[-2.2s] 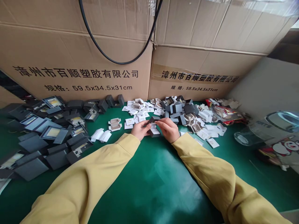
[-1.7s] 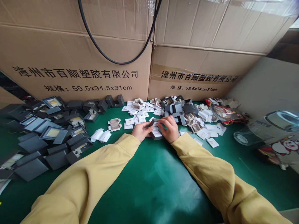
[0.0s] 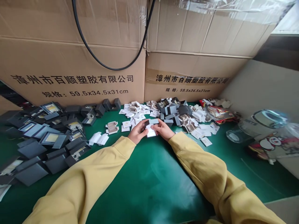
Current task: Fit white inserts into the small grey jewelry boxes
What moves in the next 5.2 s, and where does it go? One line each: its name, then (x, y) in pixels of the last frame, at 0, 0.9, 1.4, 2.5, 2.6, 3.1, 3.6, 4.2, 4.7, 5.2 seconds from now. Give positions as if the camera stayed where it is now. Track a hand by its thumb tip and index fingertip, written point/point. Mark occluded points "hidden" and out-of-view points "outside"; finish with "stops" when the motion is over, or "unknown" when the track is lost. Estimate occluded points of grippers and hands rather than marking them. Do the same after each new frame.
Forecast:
grey jewelry box: (151, 128) (160, 130) (177, 120) hidden hidden hidden hidden hidden hidden hidden
grey jewelry box: (117, 104) (117, 104) (117, 104) (117, 103) (117, 102) (133, 109) (144, 129) (135, 129) (134, 129) (132, 130)
white folded insert: hidden hidden hidden hidden hidden hidden hidden hidden (153, 109) (147, 126)
left hand: (149, 130)/(150, 120) (155, 139)/(158, 131) (170, 129)/(174, 120) (120, 106)/(117, 98) (121, 107)/(119, 100) (128, 108)/(127, 101) (143, 126)/(143, 119) (130, 122)/(136, 121) (129, 123)/(136, 122) (127, 124)/(136, 122)
right hand: (152, 127)/(153, 123) (157, 130)/(156, 129) (170, 125)/(170, 118) (151, 133)/(150, 141) (153, 131)/(150, 139) (152, 132)/(150, 124) (148, 138)/(145, 132) (151, 119)/(150, 120) (155, 113)/(153, 113) (148, 128)/(150, 123)

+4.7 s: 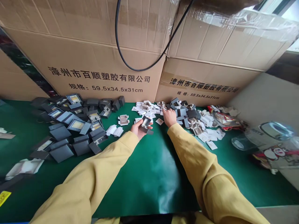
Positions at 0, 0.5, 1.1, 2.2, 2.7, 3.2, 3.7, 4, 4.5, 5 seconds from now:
grey jewelry box: (147, 125) (146, 127) (150, 128) (161, 128) (161, 130) stops
white folded insert: (164, 109) (159, 124) (158, 123) (156, 129) (153, 132) (154, 132) (152, 132) stops
left hand: (143, 119)/(150, 119) (142, 119)/(150, 119) (143, 120)/(149, 120) (151, 122)/(156, 122) (153, 124)/(156, 122) (153, 125)/(155, 122) (154, 125)/(158, 122) (154, 125)/(157, 121) (152, 125)/(156, 122) (150, 124)/(154, 121)
right hand: (166, 113)/(164, 113) (160, 126)/(162, 121) (160, 126)/(160, 121) (158, 131)/(156, 130) (156, 134)/(154, 133) (155, 135)/(155, 134) (154, 133)/(155, 134) (154, 132)/(155, 133) (153, 133)/(151, 131) (153, 134)/(152, 131)

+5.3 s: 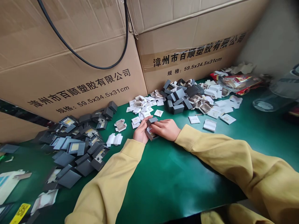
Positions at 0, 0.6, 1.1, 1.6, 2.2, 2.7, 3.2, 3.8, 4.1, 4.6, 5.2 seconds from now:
grey jewelry box: (151, 129) (151, 127) (144, 124) (146, 124) (147, 125) (147, 125) (149, 124) (151, 125) (152, 126) (154, 128) (154, 130)
white folded insert: (150, 131) (147, 128) (144, 126) (146, 125) (146, 126) (146, 126) (148, 125) (150, 127) (151, 127) (153, 129) (154, 131)
white square lid pad: (158, 113) (158, 113) (157, 114) (158, 113) (157, 115) (158, 117) (155, 116) (153, 121) (152, 121) (153, 122) (152, 125)
left hand: (147, 121)/(151, 116) (147, 120)/(150, 114) (138, 118)/(146, 115) (140, 118)/(148, 116) (140, 119)/(148, 116) (140, 118)/(148, 116) (141, 119)/(147, 115) (146, 119)/(148, 116) (147, 119)/(149, 117) (149, 120)/(151, 118) (153, 124)/(154, 120)
right hand: (151, 130)/(155, 129) (151, 128)/(154, 128) (158, 117)/(155, 112) (161, 115)/(157, 108) (158, 118)/(156, 113) (158, 119)/(155, 113) (159, 115)/(161, 115) (158, 121)/(154, 121) (156, 122)/(153, 122) (157, 121)/(154, 118) (156, 121)/(155, 117)

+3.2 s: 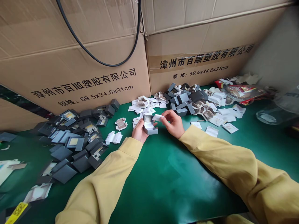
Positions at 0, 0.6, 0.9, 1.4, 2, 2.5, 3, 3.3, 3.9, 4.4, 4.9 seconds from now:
grey jewelry box: (150, 126) (153, 127) (154, 128) (155, 130) (155, 132) (153, 131) (147, 128) (144, 127) (145, 127) (148, 130) (150, 130)
white folded insert: (149, 126) (152, 128) (152, 129) (154, 131) (155, 133) (153, 133) (149, 130) (145, 128) (145, 129) (148, 133) (150, 132)
white square lid pad: (157, 118) (155, 123) (153, 123) (154, 124) (153, 126) (150, 125) (146, 123) (141, 122) (143, 122) (149, 125) (150, 124)
white folded insert: hidden hidden hidden hidden hidden hidden hidden (144, 104) (143, 104) (158, 117) (156, 115)
left hand: (143, 119)/(149, 116) (148, 120)/(150, 118) (149, 120)/(151, 118) (151, 121)/(153, 119) (155, 126)/(156, 122) (154, 125)/(153, 121) (150, 122)/(148, 118) (145, 121)/(144, 119) (145, 122)/(148, 119) (149, 124)/(151, 120) (150, 124)/(152, 119)
right hand: (162, 117)/(163, 117) (160, 123)/(156, 123) (158, 124)/(154, 124) (159, 123)/(156, 120) (158, 123)/(158, 119) (156, 126)/(155, 121) (156, 114)/(154, 115) (142, 105)/(142, 102) (145, 100)/(145, 99) (161, 115)/(161, 115) (158, 121)/(158, 111)

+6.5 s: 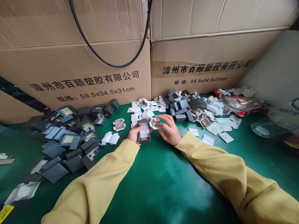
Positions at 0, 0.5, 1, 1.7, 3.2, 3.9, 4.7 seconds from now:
white folded insert: (144, 133) (144, 133) (149, 137) (145, 135) (142, 133) (145, 135) (144, 135)
left hand: (144, 124)/(146, 120) (143, 125)/(145, 120) (151, 133)/(154, 125) (145, 126)/(149, 122) (143, 125)/(145, 121) (146, 127)/(149, 124) (146, 127)/(148, 124)
right hand: (160, 128)/(156, 129) (161, 126)/(160, 126) (159, 126)/(160, 125) (162, 120)/(164, 119) (158, 127)/(155, 115) (157, 129)/(154, 118) (157, 129)/(153, 119)

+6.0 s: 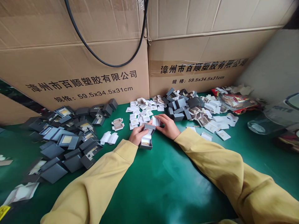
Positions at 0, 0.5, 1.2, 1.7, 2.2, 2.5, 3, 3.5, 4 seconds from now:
grey jewelry box: (147, 136) (147, 135) (145, 131) (146, 128) (148, 125) stops
white folded insert: (147, 138) (146, 137) (144, 132) (145, 129) hidden hidden hidden hidden hidden
white folded insert: (156, 121) (156, 122) (156, 120) (159, 116) (153, 121) (152, 123) (154, 124) (152, 124) (150, 124)
left hand: (150, 130)/(153, 124) (149, 129)/(153, 122) (146, 124)/(147, 120) (141, 121)/(145, 117) (148, 127)/(144, 118) (149, 128)/(145, 118) (150, 129)/(148, 117) (149, 127)/(147, 116) (148, 127)/(146, 115)
right hand: (155, 126)/(154, 117) (156, 127)/(154, 119) (156, 125)/(156, 117) (159, 117)/(158, 115) (154, 128)/(153, 119) (153, 130)/(151, 120) (153, 130)/(152, 120) (154, 132)/(153, 120) (155, 132)/(152, 128)

